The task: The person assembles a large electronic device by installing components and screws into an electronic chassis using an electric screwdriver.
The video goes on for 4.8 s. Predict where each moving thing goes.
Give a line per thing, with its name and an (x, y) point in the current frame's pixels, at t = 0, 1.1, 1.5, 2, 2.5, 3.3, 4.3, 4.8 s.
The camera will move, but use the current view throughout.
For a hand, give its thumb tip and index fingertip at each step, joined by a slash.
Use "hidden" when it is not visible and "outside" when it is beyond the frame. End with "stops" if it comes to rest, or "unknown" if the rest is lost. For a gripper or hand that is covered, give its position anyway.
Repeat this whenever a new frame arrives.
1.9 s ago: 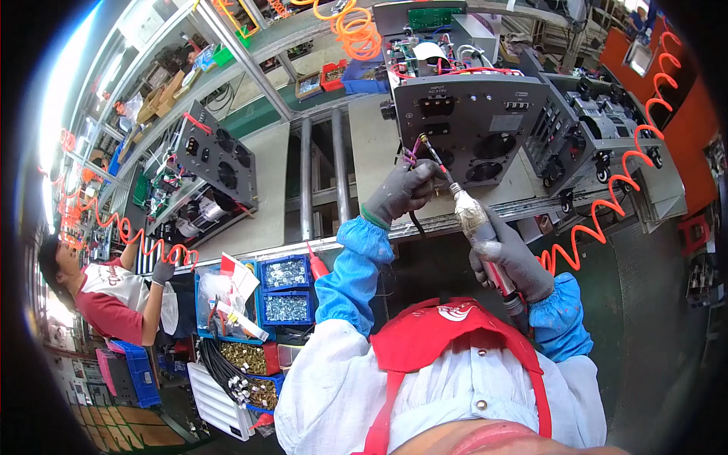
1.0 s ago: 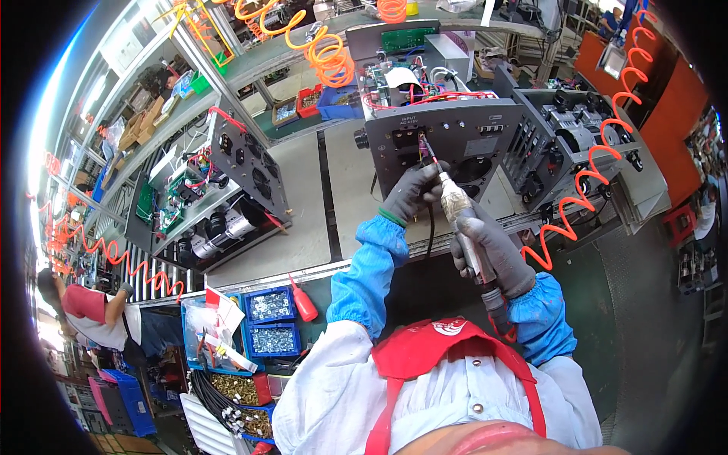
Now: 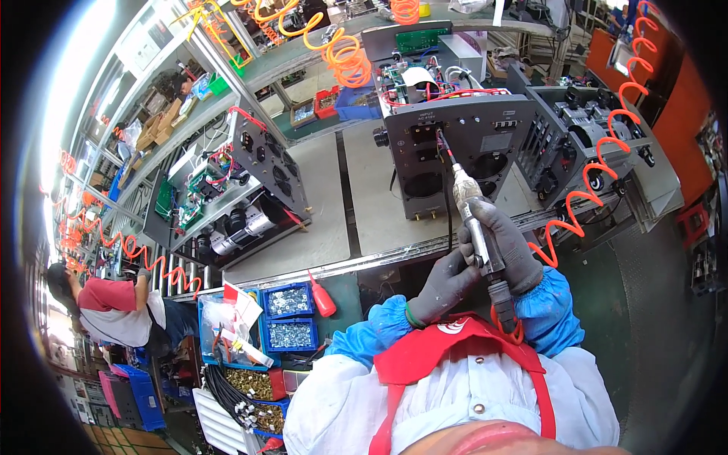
electric screwdriver: (478, 227) (481, 290) (498, 290) (512, 274) (511, 258) (483, 236) (454, 232) (445, 225)
black power cable: (447, 199) (447, 199) (447, 199) (445, 199) (441, 204) (445, 214) hidden hidden
left hand: (479, 269)/(484, 254) (403, 203)/(417, 206) (420, 209)/(422, 209) (437, 146)/(431, 127) (434, 148)/(433, 147) (434, 141)/(428, 146) (435, 141)/(426, 147) (422, 137)/(411, 141)
right hand: (478, 202)/(466, 211) (474, 312)/(466, 264) (498, 287)/(472, 282) (510, 274)/(494, 251) (508, 269)/(496, 234) (473, 234)/(467, 209) (439, 205)/(439, 206) (423, 207)/(419, 197)

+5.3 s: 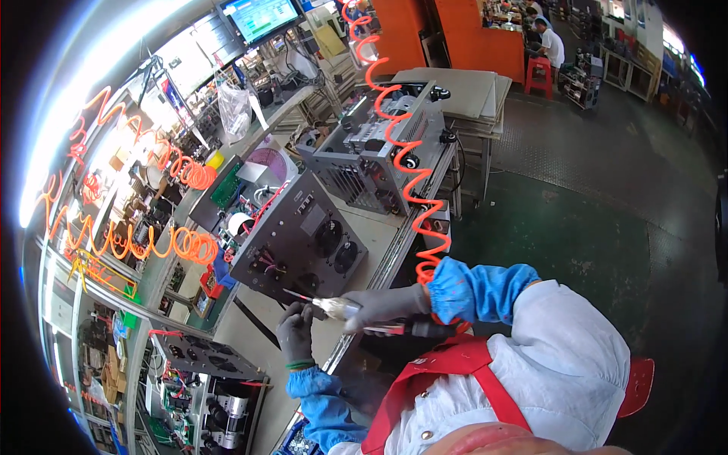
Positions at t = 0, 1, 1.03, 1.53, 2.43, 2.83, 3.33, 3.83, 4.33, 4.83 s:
electric screwdriver: (364, 316) (387, 326) (387, 326) (379, 312) (342, 297) (339, 300) (337, 301) (322, 306) (310, 313) (356, 273)
black power cable: hidden (287, 306) (287, 306) (287, 306) (304, 300) (302, 301) (310, 300) (306, 302) (309, 304) (311, 297)
left hand: (304, 312)/(302, 307) (293, 309)/(308, 308) (293, 311)/(307, 311) (281, 290)/(286, 285) (279, 268)/(283, 271) (276, 269)/(283, 280) (281, 268)/(282, 276) (280, 269)/(286, 277) (279, 269)/(283, 274) (263, 278)/(260, 282)
right hand: (345, 333)/(344, 323) (383, 341)/(367, 323) (383, 337)/(370, 326) (374, 323)/(361, 310) (327, 300)/(321, 288) (326, 306)/(322, 292) (323, 308)/(321, 295) (308, 304)/(311, 303) (293, 309)/(301, 307) (339, 286)/(339, 263)

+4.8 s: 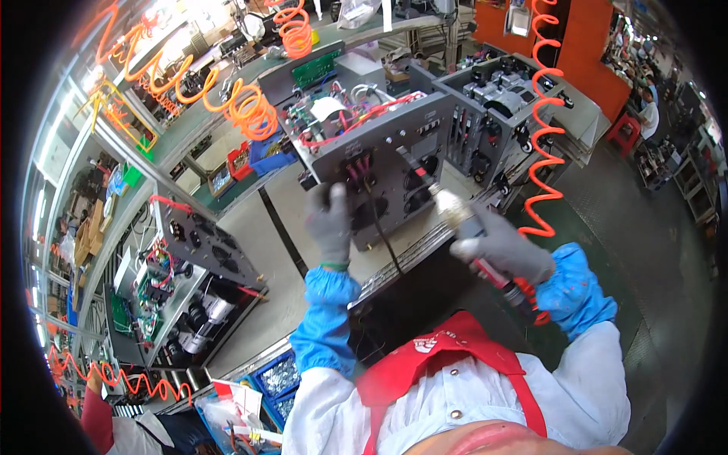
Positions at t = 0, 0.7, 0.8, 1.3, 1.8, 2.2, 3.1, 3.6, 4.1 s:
electric screwdriver: (472, 233) (477, 86) (474, 86) (485, 89) (485, 89) (485, 89) (485, 89) (485, 89) hidden
large gray electronic chassis: (364, 148) (368, 150) (378, 152) (390, 127) (358, 134) (350, 153) (341, 203) (351, 206) (366, 213)
left hand: (339, 184)/(328, 186) (324, 169)/(314, 169) (351, 170)/(337, 174) (288, 139)/(285, 145) (237, 131)/(232, 123) (225, 172)/(217, 169) (355, 336)/(341, 327) (331, 254)/(323, 247) (315, 304)/(312, 304)
right hand: (457, 241)/(450, 211) (473, 94)/(475, 82) (470, 91)/(471, 78) (459, 132)/(442, 106) (411, 179)/(406, 167) (438, 146)/(430, 141) (445, 205)/(443, 193) (415, 198)/(414, 181) (500, 212)/(495, 205)

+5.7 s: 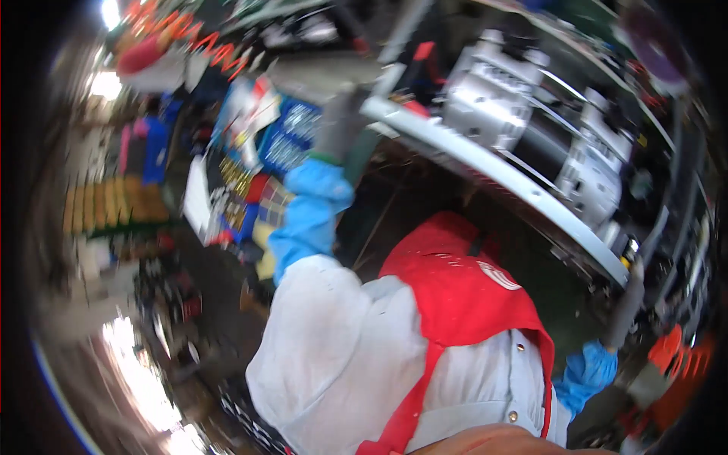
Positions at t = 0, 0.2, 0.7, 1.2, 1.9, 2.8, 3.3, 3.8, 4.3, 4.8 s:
large gray electronic chassis: (535, 136) (532, 128) (511, 106) (511, 106) (530, 108) (534, 110) (536, 111) (534, 111) (522, 119) (522, 119)
red squeeze bottle: (339, 130) (339, 130) (347, 134) (360, 4) (424, 63) (418, 78) (419, 78) (419, 82) (436, 10) (319, 130)
left hand: (365, 106)/(365, 99) (344, 161)/(332, 159) (366, 132)/(357, 129) (382, 69)/(398, 43) (394, 93)/(393, 81) unknown
right hand: (627, 274)/(638, 257) (645, 265)/(643, 253) (562, 198)/(578, 180) (427, 53)/(453, 7) (446, 96)/(450, 66) (434, 106)/(440, 81) (432, 101)/(435, 77) (433, 102)/(433, 79) (457, 29)/outside (399, 140)/(370, 121)

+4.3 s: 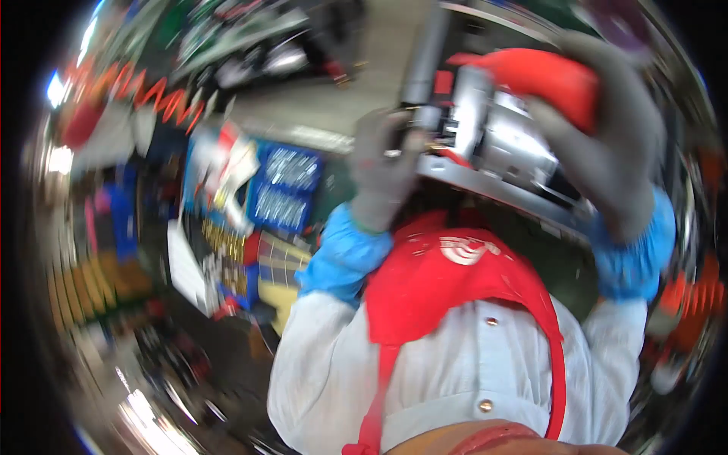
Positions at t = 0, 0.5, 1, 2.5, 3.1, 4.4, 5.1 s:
red squeeze bottle: (535, 82) (330, 175) (337, 180) stops
left hand: (418, 132)/(412, 115) (353, 179)/(347, 177) (344, 210)/(330, 206) (374, 418)/(378, 415) (325, 374)/(327, 371) (316, 327)/(309, 323) (320, 346)/(320, 346)
right hand: (544, 102)/(554, 44) (441, 196)/(411, 180) (439, 198)/(418, 190) (301, 417)/(303, 415) (284, 333)/(281, 329) (292, 302)/(281, 297) (292, 295)/(290, 290)

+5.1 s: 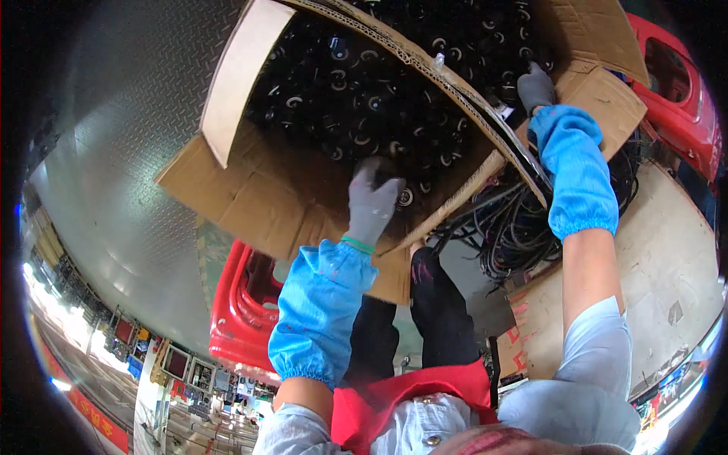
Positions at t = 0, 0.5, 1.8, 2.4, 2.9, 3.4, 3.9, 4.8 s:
pair of black caster wheels: (384, 180) (336, 303) outside (597, 416) stops
pair of black caster wheels: (532, 63) (652, 274) outside (599, 405) stops
left hand: (399, 178)/(391, 167) (316, 310)/(310, 287) outside (604, 409)/(613, 400) (670, 348)/(682, 335) (660, 349)/(665, 345) (671, 365)/(674, 363) (565, 435)/(568, 432)
right hand: (521, 72)/(524, 62) (668, 278)/(681, 228) outside (586, 412)/(600, 401) (528, 417)/(532, 412) (527, 418)/(529, 412) (498, 441)/(499, 437) outside

